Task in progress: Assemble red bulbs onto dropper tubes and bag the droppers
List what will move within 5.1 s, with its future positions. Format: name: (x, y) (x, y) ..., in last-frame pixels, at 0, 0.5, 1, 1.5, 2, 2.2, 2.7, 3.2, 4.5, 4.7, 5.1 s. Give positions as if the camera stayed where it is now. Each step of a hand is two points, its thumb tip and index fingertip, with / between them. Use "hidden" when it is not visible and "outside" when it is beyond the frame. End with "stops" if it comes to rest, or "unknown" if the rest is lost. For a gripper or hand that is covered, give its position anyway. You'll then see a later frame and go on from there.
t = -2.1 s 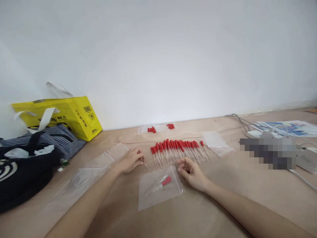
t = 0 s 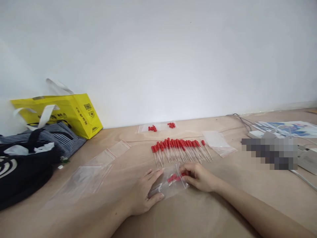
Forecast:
red-bulb dropper: (176, 178) (168, 179) (165, 180) stops
red-bulb dropper: (154, 155) (154, 155) (154, 155) (151, 155) (162, 167) (181, 176) (195, 163) (181, 177) (168, 186) stops
left hand: (162, 196)/(165, 170) (162, 195)/(165, 171) (152, 149)/(151, 146) (151, 147)/(149, 148) (159, 156)/(155, 155) (175, 162)/(172, 159) (155, 198)/(161, 179) (157, 200)/(162, 179) (158, 195)/(161, 177) (151, 167)/(154, 162) (153, 153)/(155, 151)
right hand: (184, 179)/(180, 179) (177, 179)/(180, 177) (183, 168)/(184, 170) (183, 169)/(184, 171) (176, 169)/(175, 164) (175, 173)/(173, 160) (197, 152)/(196, 150) (185, 176)/(187, 172) (181, 181)/(178, 186) (182, 178)/(180, 181) (182, 178)/(179, 181)

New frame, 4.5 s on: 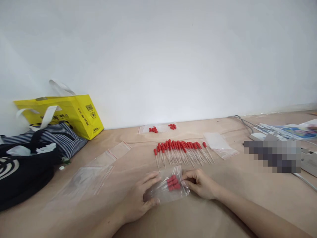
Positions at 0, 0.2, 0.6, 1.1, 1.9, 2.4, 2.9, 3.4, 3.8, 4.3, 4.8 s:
red-bulb dropper: (157, 158) (157, 158) (156, 158) (150, 163) (185, 165) (194, 168) (187, 180) (178, 186) (174, 189) (172, 191) (167, 192)
left hand: (159, 197)/(162, 179) (152, 169)/(155, 164) (154, 154)/(156, 153) (145, 157)/(147, 158) (168, 178)/(170, 169) (157, 201)/(161, 178) (158, 201)/(161, 178) (158, 202)/(161, 178) (158, 204)/(161, 178) (160, 203)/(162, 178) (156, 185)/(158, 173)
right hand: (182, 184)/(180, 188) (184, 180)/(181, 184) (184, 180)/(181, 184) (184, 180)/(182, 183) (189, 161)/(184, 165) (198, 168)/(194, 170) (193, 180)/(185, 179) (183, 187)/(184, 185) (186, 188)/(184, 186) (182, 193)/(181, 193) (181, 185)/(182, 189)

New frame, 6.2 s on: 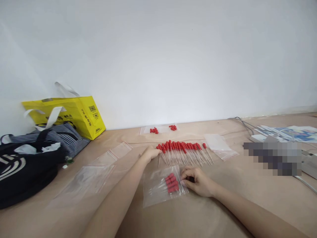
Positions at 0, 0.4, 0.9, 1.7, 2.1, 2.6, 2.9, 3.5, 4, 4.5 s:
red-bulb dropper: (159, 155) (150, 155) (178, 185) (188, 165) (180, 168) (179, 167) (170, 170) (168, 174) (164, 177) (161, 177)
left hand: (158, 148)/(157, 147) (150, 149)/(153, 153) (180, 175)/(177, 184) (157, 199)/(163, 176) (158, 200)/(162, 174) (157, 200)/(161, 175) stops
right hand: (182, 183)/(182, 186) (185, 167)/(186, 171) (182, 172)/(176, 166) (195, 155)/(194, 156) (188, 160)/(189, 158) (183, 163)/(183, 162) (174, 167)/(173, 168) (172, 169)/(174, 169) (171, 170)/(170, 179) (175, 183)/(170, 172)

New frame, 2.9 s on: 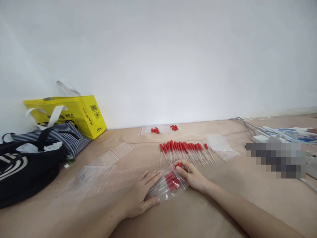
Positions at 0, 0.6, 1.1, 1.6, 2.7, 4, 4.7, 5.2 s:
clear zip bag: (167, 184) (165, 186) (165, 186) (165, 186) (145, 165) (148, 162) (148, 163) (144, 164)
red-bulb dropper: (165, 183) (165, 183) (165, 183) (165, 183) (146, 165) (147, 163) (148, 165) (144, 164)
red-bulb dropper: (164, 180) (164, 180) (164, 180) (164, 181) (143, 167) (145, 163) (145, 165) (142, 166)
red-bulb dropper: (167, 186) (167, 186) (167, 186) (166, 187) (148, 163) (150, 161) (150, 163) (147, 163)
red-bulb dropper: (168, 190) (168, 190) (168, 190) (167, 191) (150, 161) (153, 160) (152, 161) (151, 162)
red-bulb dropper: (172, 171) (170, 174) (166, 177) (163, 177) (141, 169) (142, 165) (143, 166) (138, 167)
left hand: (159, 200)/(163, 174) (159, 200)/(162, 174) (159, 200)/(163, 174) (157, 200)/(162, 175) (146, 185)/(149, 169) (136, 174)/(143, 173) (140, 178)/(147, 176) (132, 177)/(140, 177)
right hand: (176, 168)/(175, 168) (174, 169)/(176, 169) (173, 171)/(172, 179) (176, 184)/(171, 172) (161, 167)/(157, 166) (160, 166)/(156, 166) (148, 174)/(148, 175) (159, 164)/(159, 167)

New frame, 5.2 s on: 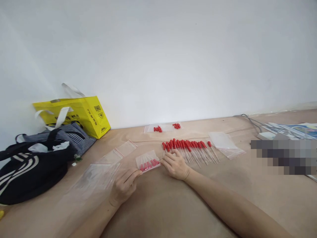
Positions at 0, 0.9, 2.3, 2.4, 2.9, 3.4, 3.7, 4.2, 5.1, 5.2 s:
clear zip bag: (148, 162) (147, 155) (148, 150) stops
red-bulb dropper: (148, 162) (147, 155) (147, 149) stops
red-bulb dropper: (145, 163) (144, 155) (145, 149) stops
red-bulb dropper: (151, 161) (150, 155) (151, 149) stops
red-bulb dropper: (154, 159) (152, 155) (153, 149) stops
red-bulb dropper: (142, 165) (142, 156) (142, 151) stops
clear zip bag: hidden hidden (169, 185) (165, 185) stops
left hand: (136, 174)/(144, 174) (151, 174)/(152, 159) (137, 158)/(137, 148) (135, 159)/(136, 148) (163, 183)/(170, 180) (174, 198)/(177, 176) (174, 197)/(176, 177) (174, 198)/(177, 178) (174, 198)/(177, 175) (173, 197)/(176, 173)
right hand: (162, 162)/(162, 165) (190, 174)/(187, 175) (183, 184)/(180, 189) (181, 184)/(178, 189) (187, 186)/(176, 185) (185, 184)/(180, 178) (184, 184)/(179, 182) (184, 184)/(181, 183) (187, 191)/(182, 191) (188, 196)/(179, 192)

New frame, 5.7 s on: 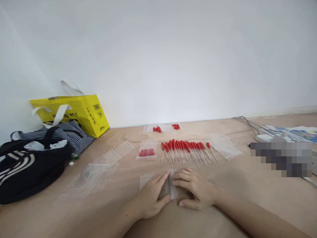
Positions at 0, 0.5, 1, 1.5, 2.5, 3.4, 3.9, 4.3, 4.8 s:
clear zip bag: (159, 186) (162, 184) (164, 183) (164, 184) (163, 183) (169, 185) stops
red-bulb dropper: hidden hidden hidden (192, 152) (175, 176) (170, 186) stops
red-bulb dropper: hidden hidden hidden hidden hidden (182, 151) (179, 146) (198, 166) (181, 181)
left hand: (170, 198)/(172, 172) (168, 198)/(171, 173) (167, 194)/(168, 174) (168, 196)/(169, 174) (167, 196)/(169, 174) (160, 198)/(164, 177) (160, 199)/(165, 177) (160, 198)/(164, 176) (162, 201)/(164, 176)
right hand: (182, 210)/(170, 187) (181, 187)/(178, 189) (185, 188)/(178, 180) (188, 147)/(188, 143) (181, 171)/(185, 170) (179, 145)/(178, 145) (180, 134)/(180, 137) (207, 154)/(207, 159) (186, 178)/(189, 179)

